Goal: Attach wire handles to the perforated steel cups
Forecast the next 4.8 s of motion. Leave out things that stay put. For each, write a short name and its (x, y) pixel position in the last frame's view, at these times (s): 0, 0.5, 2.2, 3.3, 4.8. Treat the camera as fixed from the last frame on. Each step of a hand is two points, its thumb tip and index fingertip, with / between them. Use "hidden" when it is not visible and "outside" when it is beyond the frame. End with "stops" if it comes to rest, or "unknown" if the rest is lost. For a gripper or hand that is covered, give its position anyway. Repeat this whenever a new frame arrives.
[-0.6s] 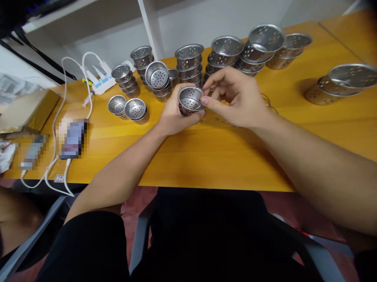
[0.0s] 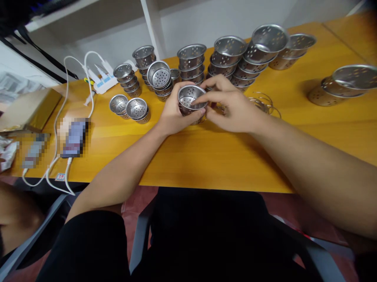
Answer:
perforated steel cup: (192, 99) (191, 99) (146, 96) (149, 96) (149, 96)
curved wire handle: (199, 103) (202, 93) hidden hidden hidden
left hand: (204, 113)/(193, 86) (202, 112)/(191, 84) (152, 98)/(146, 92) (169, 88)/(164, 83) (170, 89)/(157, 81)
right hand: (196, 117)/(197, 110) (199, 113)/(194, 95) (206, 96)/(199, 89) (206, 96)/(197, 91) (227, 120)/(232, 119)

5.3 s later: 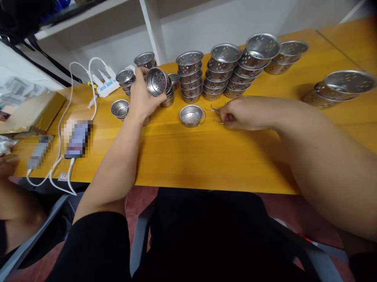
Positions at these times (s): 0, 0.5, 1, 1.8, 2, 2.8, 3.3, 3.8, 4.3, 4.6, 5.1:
perforated steel cup: (156, 81) (159, 78) (171, 89) (185, 96) (187, 98) (194, 102) (196, 103) (193, 99) stops
curved wire handle: (217, 113) (216, 109) (216, 106) (211, 86) (206, 86) (205, 93) (207, 93) (201, 102) stops
left hand: (168, 93)/(154, 84) (167, 89)/(149, 64) (182, 105)/(166, 75) (192, 110)/(183, 77) (194, 113)/(184, 81) (203, 124)/(193, 87) (203, 124)/(195, 89) (198, 120)/(194, 86) (201, 117)/(195, 85) (202, 116)/(195, 85) (199, 116)/(195, 82)
right hand: (228, 125)/(228, 125) (224, 118)/(225, 116) (225, 110)/(223, 111) (212, 88)/(216, 90) (202, 93)/(208, 92) (196, 93)/(198, 90) (196, 90)/(197, 91) (190, 106)/(204, 101) (188, 109)/(206, 101) (192, 111)/(206, 102) (195, 112)/(202, 102)

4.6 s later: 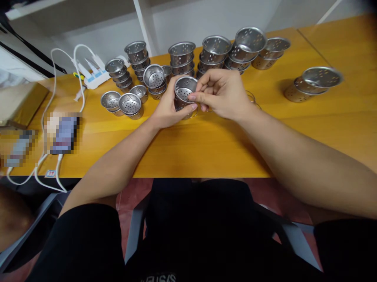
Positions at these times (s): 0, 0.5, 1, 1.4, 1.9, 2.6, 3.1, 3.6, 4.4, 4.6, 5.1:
perforated steel cup: (186, 91) (186, 91) (179, 83) (182, 85) (182, 90) (124, 74) (134, 85) (133, 88) (129, 89) stops
curved wire handle: (192, 94) (192, 95) (191, 81) (191, 84) (191, 88) hidden hidden hidden hidden hidden hidden
left hand: (193, 108)/(187, 77) (191, 108)/(187, 75) (185, 101)/(177, 68) (187, 103)/(179, 70) (186, 105)/(179, 75) (139, 80)/(119, 64) (141, 95)/(134, 87) (140, 93)/(131, 87) (181, 99)/(170, 89) (187, 123)/(184, 102) (182, 116)/(184, 92)
right hand: (184, 101)/(198, 94) (187, 102)/(194, 94) (187, 101)/(183, 82) (186, 105)/(180, 89) (185, 105)/(183, 92) (188, 102)/(185, 85) (189, 102)/(186, 94) (189, 102)/(186, 94) (200, 102)/(193, 101) (201, 111)/(197, 112) (213, 118)/(212, 120)

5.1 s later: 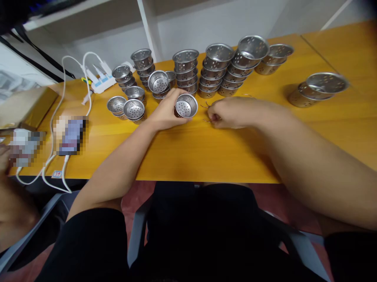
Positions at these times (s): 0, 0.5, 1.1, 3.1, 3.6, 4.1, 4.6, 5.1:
perforated steel cup: (186, 107) (185, 107) (185, 108) (183, 101) (181, 99) (183, 100) (191, 106) (195, 107)
left hand: (186, 120)/(188, 96) (191, 121)/(188, 100) (191, 121)/(188, 101) (189, 115)/(185, 89) (185, 114)/(182, 90) (188, 114)/(185, 91) (197, 124)/(193, 95) (204, 129)/(197, 95)

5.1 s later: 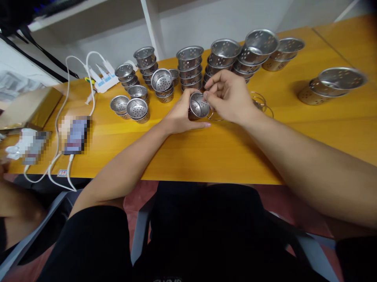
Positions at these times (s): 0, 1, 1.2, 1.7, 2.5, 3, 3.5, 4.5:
perforated steel cup: (199, 106) (197, 103) (191, 101) (191, 105) (190, 101) stops
curved wire handle: (207, 103) (199, 102) (196, 100) (197, 107) (197, 103) (196, 103) (195, 102) (198, 98)
left hand: (208, 128)/(200, 93) (209, 118)/(197, 92) (204, 113)/(193, 90) (201, 121)/(194, 95) (199, 116)/(194, 90) (199, 116)/(194, 90) (200, 114)/(195, 94) (199, 114)/(192, 87)
right hand: (193, 91)/(199, 86) (192, 91)/(197, 90) (191, 103)/(195, 101) (193, 113)/(201, 108) (191, 112)/(199, 107) (191, 111)/(199, 107) (192, 108)/(199, 105) (195, 105)/(199, 99)

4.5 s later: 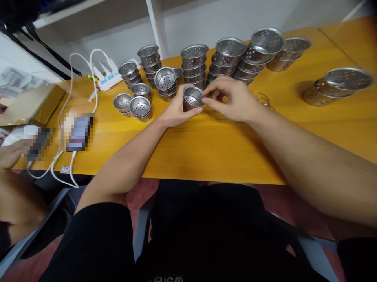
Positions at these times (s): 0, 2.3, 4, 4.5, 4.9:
perforated steel cup: (193, 99) (137, 85) stops
perforated steel cup: (165, 79) (165, 79) (190, 99) (194, 107) (194, 104)
left hand: (202, 113)/(194, 86) (148, 96)/(141, 74) (189, 114)/(192, 88) (195, 118)/(197, 98) (195, 115)/(195, 97)
right hand: (198, 104)/(202, 98) (207, 95)/(200, 95) (213, 103)/(208, 98) (210, 102)/(205, 94) (213, 99)/(209, 86)

